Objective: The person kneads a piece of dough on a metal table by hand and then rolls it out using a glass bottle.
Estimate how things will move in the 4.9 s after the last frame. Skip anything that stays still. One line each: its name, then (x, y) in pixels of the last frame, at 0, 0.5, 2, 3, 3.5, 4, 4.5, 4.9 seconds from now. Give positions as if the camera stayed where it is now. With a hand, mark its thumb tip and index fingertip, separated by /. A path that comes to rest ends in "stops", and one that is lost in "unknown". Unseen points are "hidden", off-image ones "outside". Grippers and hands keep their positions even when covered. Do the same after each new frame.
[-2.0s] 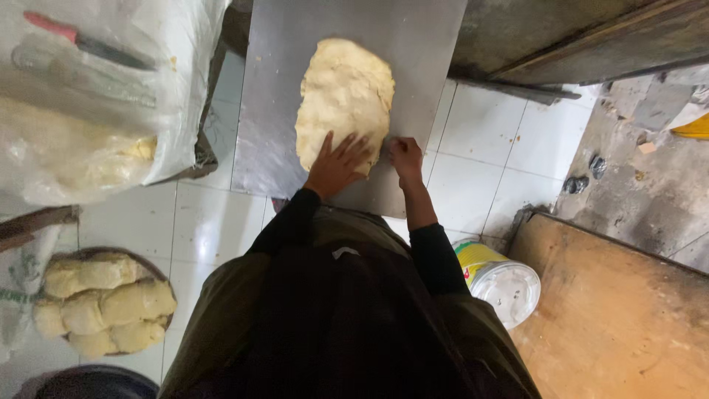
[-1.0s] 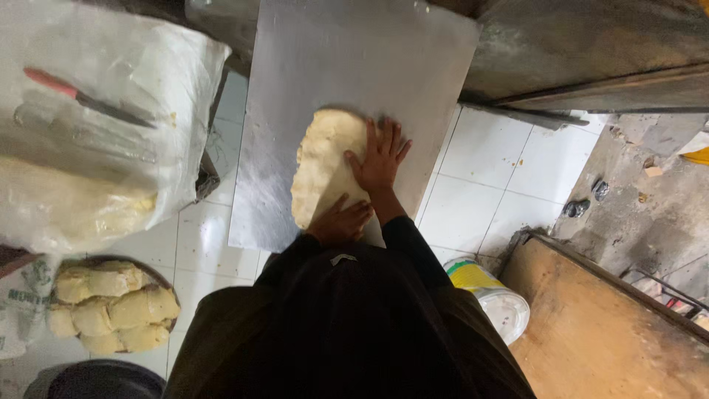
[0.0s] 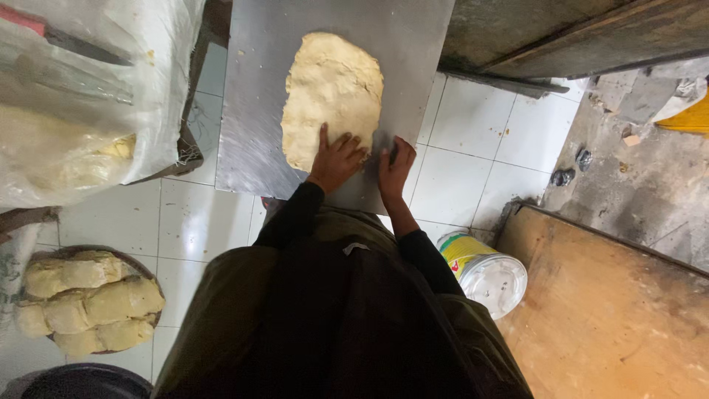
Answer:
left hand: (362, 165)/(364, 148) (346, 166)/(349, 149) (296, 162)/(294, 148) (303, 162)/(292, 146) (301, 154)/(286, 132) (298, 146)/(288, 123) (304, 155)/(294, 133) (300, 150)/(290, 127)
right hand: (386, 150)/(395, 138) (377, 144)/(377, 141) (288, 159)/(290, 128) (260, 129)/(261, 97) (255, 117)/(250, 72) (269, 66)/(272, 32) (255, 73)/(253, 32) (266, 21)/outside

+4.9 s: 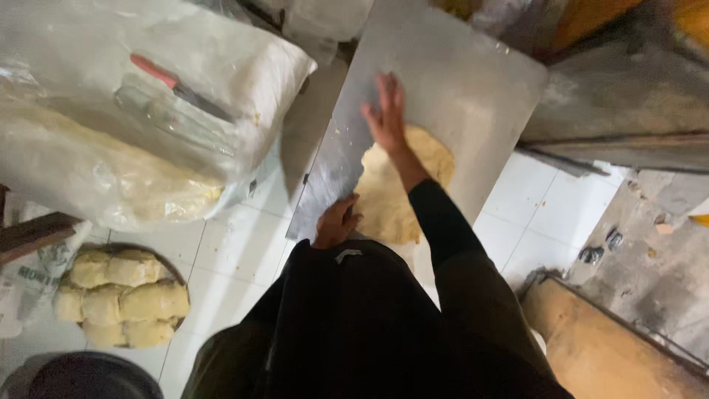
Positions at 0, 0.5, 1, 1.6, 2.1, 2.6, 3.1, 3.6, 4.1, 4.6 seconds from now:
flat slab of pale yellow dough: (402, 185) (404, 183) (399, 181) (397, 179) (397, 185) (397, 183) (402, 172) (406, 164) (398, 189) (389, 179)
left hand: (362, 216)/(357, 194) (362, 216)/(356, 195) (359, 216)/(353, 195) (355, 218)/(349, 195) (346, 193)/(345, 184) (417, 143)/(415, 128) (416, 136)/(414, 118) (423, 130)/(419, 107) (392, 106)/(395, 98) (439, 133)/(436, 116)
right hand: (358, 103)/(375, 70) (352, 115)/(370, 70) (387, 84)/(406, 54) (424, 98)/(453, 75) (376, 127)/(397, 96) (358, 146)/(376, 109) (360, 140)/(377, 101) (365, 133)/(383, 95) (405, 128)/(413, 106) (433, 129)/(459, 114)

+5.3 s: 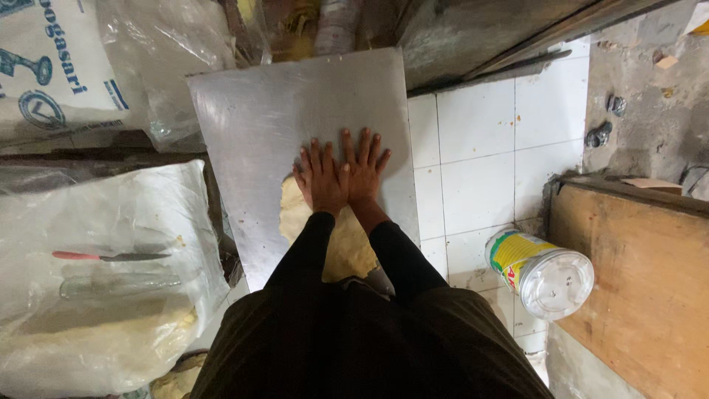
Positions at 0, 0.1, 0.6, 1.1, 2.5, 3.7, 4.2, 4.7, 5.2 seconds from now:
flat slab of pale yellow dough: (329, 224) (329, 224) (333, 233) (338, 235) (328, 226) (332, 221) (333, 231) (332, 226) (330, 220)
left hand: (346, 163)/(328, 143) (345, 162)/(326, 142) (307, 178)/(310, 159) (354, 224)/(345, 205) (328, 204)/(321, 184) (312, 194)/(288, 180) (355, 219)/(340, 198) (373, 229)/(360, 203) (362, 212)/(364, 202)
right hand: (333, 159)/(348, 131) (332, 158)/(350, 130) (327, 171)/(340, 144) (290, 260)/(281, 220) (279, 227)/(276, 193) (323, 195)/(338, 165) (420, 211)/(442, 204) (417, 219)/(426, 214) (418, 213)/(422, 215)

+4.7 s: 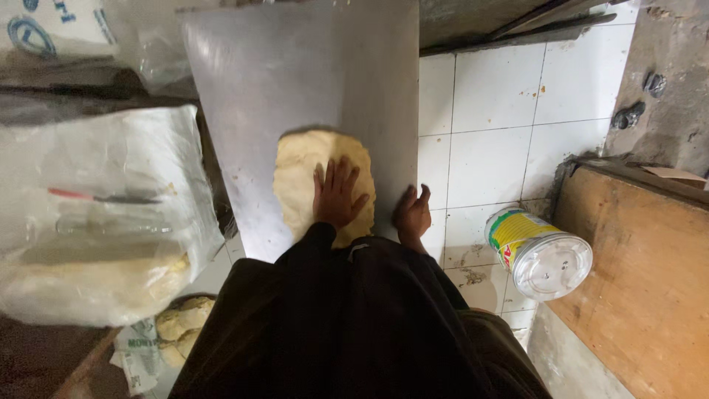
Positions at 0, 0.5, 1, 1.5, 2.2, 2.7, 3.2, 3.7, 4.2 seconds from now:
flat slab of pale yellow dough: (325, 188) (323, 182) (329, 181) (328, 180) (332, 171) (333, 181) stops
left hand: (366, 195)/(355, 167) (357, 177)/(360, 166) (367, 188)/(361, 165) (373, 200)/(367, 174) (375, 203)/(368, 181) (382, 223)/(372, 194) (369, 202)/(353, 179) (362, 188)/(339, 162) (362, 186)/(337, 162)
right hand: (412, 189)/(424, 185) (415, 183)/(420, 186) (420, 179)/(422, 184) (420, 176)/(421, 180) (423, 175)/(423, 181) (422, 179)/(421, 182) (422, 177)/(421, 181) (424, 179)/(423, 182) (427, 174)/(427, 180)

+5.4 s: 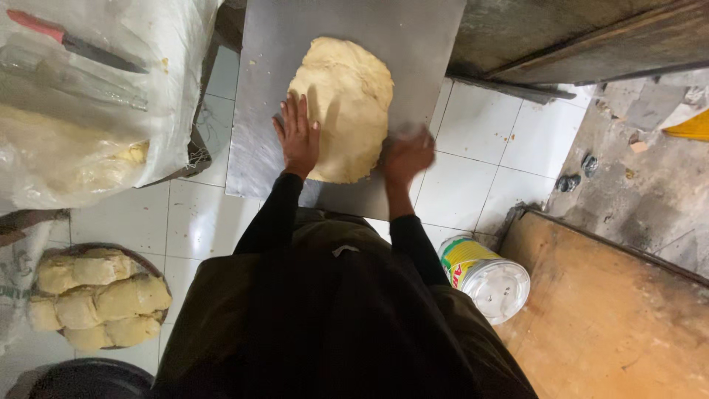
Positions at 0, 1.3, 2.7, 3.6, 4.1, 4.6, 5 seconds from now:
clear glass bottle: (73, 79) (73, 79) (73, 79) (73, 79) (11, 46) (271, 135) (312, 149)
left hand: (318, 125)/(301, 99) (321, 169)/(321, 143) (315, 180)/(327, 154) (112, 68)/(92, 79) (63, 51)/(69, 69) (240, 164)/(230, 134) (272, 162)/(273, 130)
right hand: (398, 135)/(417, 129) (340, 165)/(358, 140) (340, 171)/(344, 158) (349, 219)/(352, 213) (353, 230)/(356, 223) (353, 182)/(367, 165) (329, 175)/(345, 146)

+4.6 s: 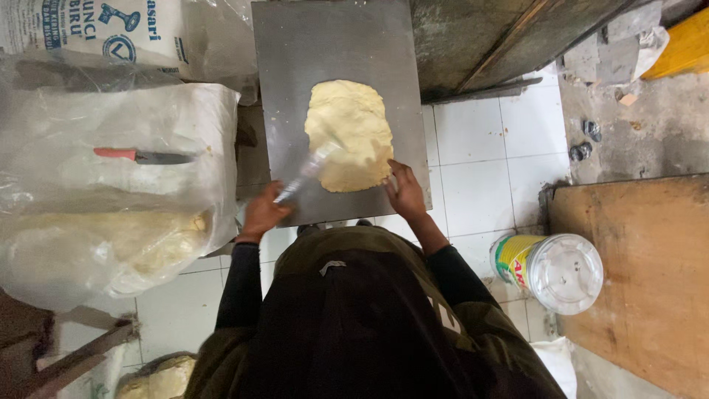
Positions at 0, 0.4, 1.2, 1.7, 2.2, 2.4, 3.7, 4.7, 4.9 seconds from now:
clear glass bottle: (307, 173) (341, 172) (344, 172) (338, 162) (345, 137) (345, 156) (352, 148) (341, 165) (328, 162)
left hand: (289, 207)/(275, 188) (313, 198)/(306, 173) (331, 180)/(326, 164) (326, 147)/(322, 148) (326, 118)/(320, 124) (341, 160)/(327, 144) (336, 139)/(332, 141) (334, 175)/(320, 150) (322, 176)/(306, 153)
right hand: (384, 182)/(390, 163) (362, 190)/(366, 161) (357, 163)/(359, 154) (359, 142)/(361, 139) (353, 126)/(362, 122) (357, 167)/(360, 140) (371, 138)/(373, 133) (362, 170)/(363, 139) (349, 169)/(353, 143)

